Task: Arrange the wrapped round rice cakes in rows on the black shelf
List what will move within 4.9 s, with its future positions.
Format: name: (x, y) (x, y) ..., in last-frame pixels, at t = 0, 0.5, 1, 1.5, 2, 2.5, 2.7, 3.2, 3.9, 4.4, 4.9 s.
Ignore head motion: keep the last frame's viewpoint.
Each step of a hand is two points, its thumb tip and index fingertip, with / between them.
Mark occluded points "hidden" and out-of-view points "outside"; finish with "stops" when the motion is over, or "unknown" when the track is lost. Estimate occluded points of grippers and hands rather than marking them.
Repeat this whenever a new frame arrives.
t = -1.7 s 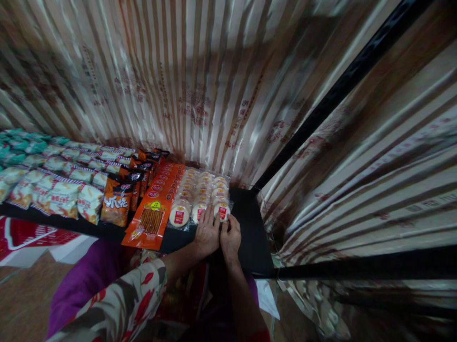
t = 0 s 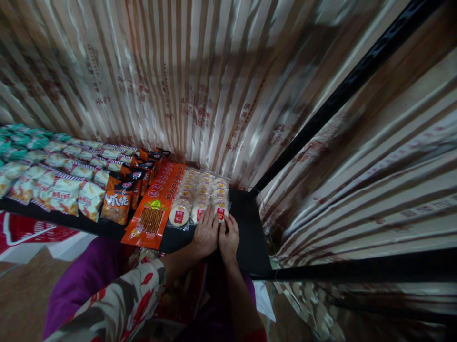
wrapped round rice cake with red label: (179, 215) (179, 215) (181, 215) (181, 215) (179, 215) (185, 215) (198, 220) (222, 227) (221, 223) stops
left hand: (218, 231)/(219, 213) (194, 237)/(198, 219) (174, 230)/(175, 212) (174, 229)/(175, 213) (174, 228)/(176, 213) (178, 231)/(180, 217) (189, 240)/(193, 223) (215, 249)/(220, 230) (215, 243)/(219, 226) (216, 245)/(221, 228) (201, 239)/(208, 223)
right hand: (224, 224)/(224, 217) (210, 227)/(206, 218) (190, 224)/(187, 216) (186, 224)/(185, 216) (188, 222)/(185, 214) (194, 224)/(191, 215) (207, 229)/(204, 220) (231, 238)/(229, 230) (229, 232)/(227, 224) (230, 232)/(227, 226) (228, 229)/(226, 222)

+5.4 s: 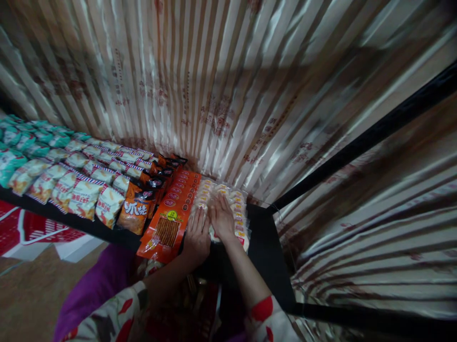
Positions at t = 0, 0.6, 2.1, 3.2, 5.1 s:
left hand: (207, 235)/(210, 218) (212, 228)/(210, 212) (234, 237)/(235, 221) (240, 245)/(242, 229) (170, 299)/(178, 296)
right hand: (214, 207)/(214, 198) (199, 188)/(204, 182) (228, 197)/(231, 189) (246, 209)/(245, 200) (186, 292)/(179, 284)

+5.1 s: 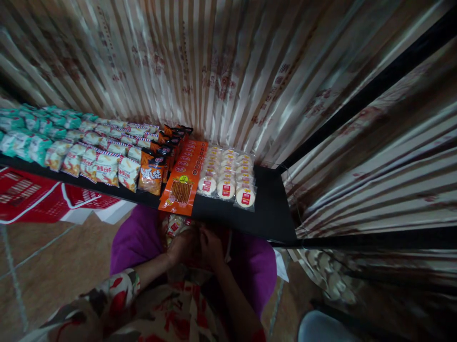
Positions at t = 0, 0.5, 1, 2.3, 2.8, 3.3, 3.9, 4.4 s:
wrapped round rice cake with red label: hidden hidden hidden (201, 235) (205, 230) (209, 231) (207, 231) (208, 219)
left hand: (192, 241)/(198, 240) (184, 243)/(186, 236) (187, 246)/(189, 239) (200, 243)/(201, 236) (205, 243)/(206, 233) (207, 243)/(209, 236) (203, 235)/(205, 232) (202, 223)/(205, 220)
right hand: (203, 235)/(198, 231) (194, 241)/(191, 232) (192, 240)/(186, 233) (210, 236)/(209, 231) (213, 235)/(219, 228) unknown

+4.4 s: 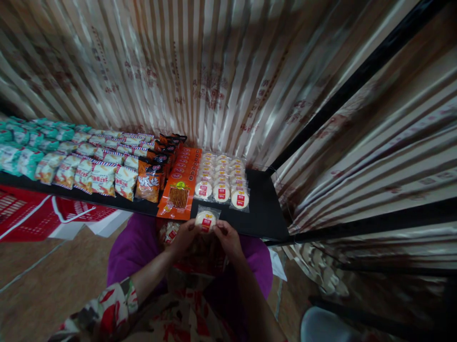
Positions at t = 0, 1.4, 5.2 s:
wrapped round rice cake with red label: (206, 221) (203, 196) (202, 194)
left hand: (201, 226)/(204, 223) (201, 219)/(205, 205) (172, 234)/(172, 232)
right hand: (213, 226)/(212, 224) (212, 198)/(211, 197) (184, 240)/(178, 240)

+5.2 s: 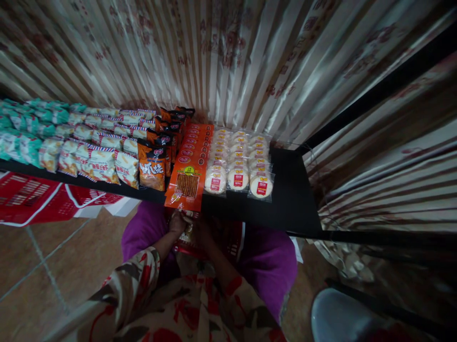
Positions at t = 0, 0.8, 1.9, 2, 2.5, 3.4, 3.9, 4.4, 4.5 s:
wrapped round rice cake with red label: hidden hidden (209, 228) (210, 229) (220, 242) (224, 233) (227, 228) (231, 217) (231, 215)
left hand: (184, 219)/(184, 217) (188, 237)/(192, 228) (202, 240)/(208, 234) (202, 240)/(207, 233) (209, 249)/(217, 244) (219, 230)/(217, 227) (220, 226)/(220, 222) (218, 222)/(219, 216) (218, 221)/(220, 217)
right hand: (196, 226)/(191, 226) (203, 233)/(198, 233) (220, 232)/(219, 229) (221, 233)/(220, 230) (233, 242)/(229, 237) (236, 235)/(234, 228) (238, 233)/(237, 227) (240, 226)/(241, 217) (241, 223)/(241, 214)

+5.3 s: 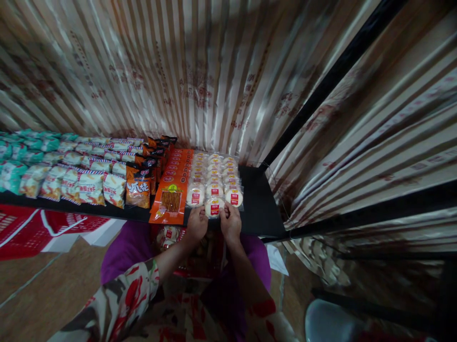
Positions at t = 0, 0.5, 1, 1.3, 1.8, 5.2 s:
left hand: (203, 216)/(207, 209) (203, 211)/(205, 204) (204, 213)/(209, 205) (204, 214)/(210, 206) (204, 217)/(210, 210) (179, 235)/(177, 237)
right hand: (223, 208)/(224, 202) (221, 208)/(222, 202) (220, 212)/(218, 204) (220, 212)/(218, 204) (220, 212)/(217, 205) (180, 241)/(177, 235)

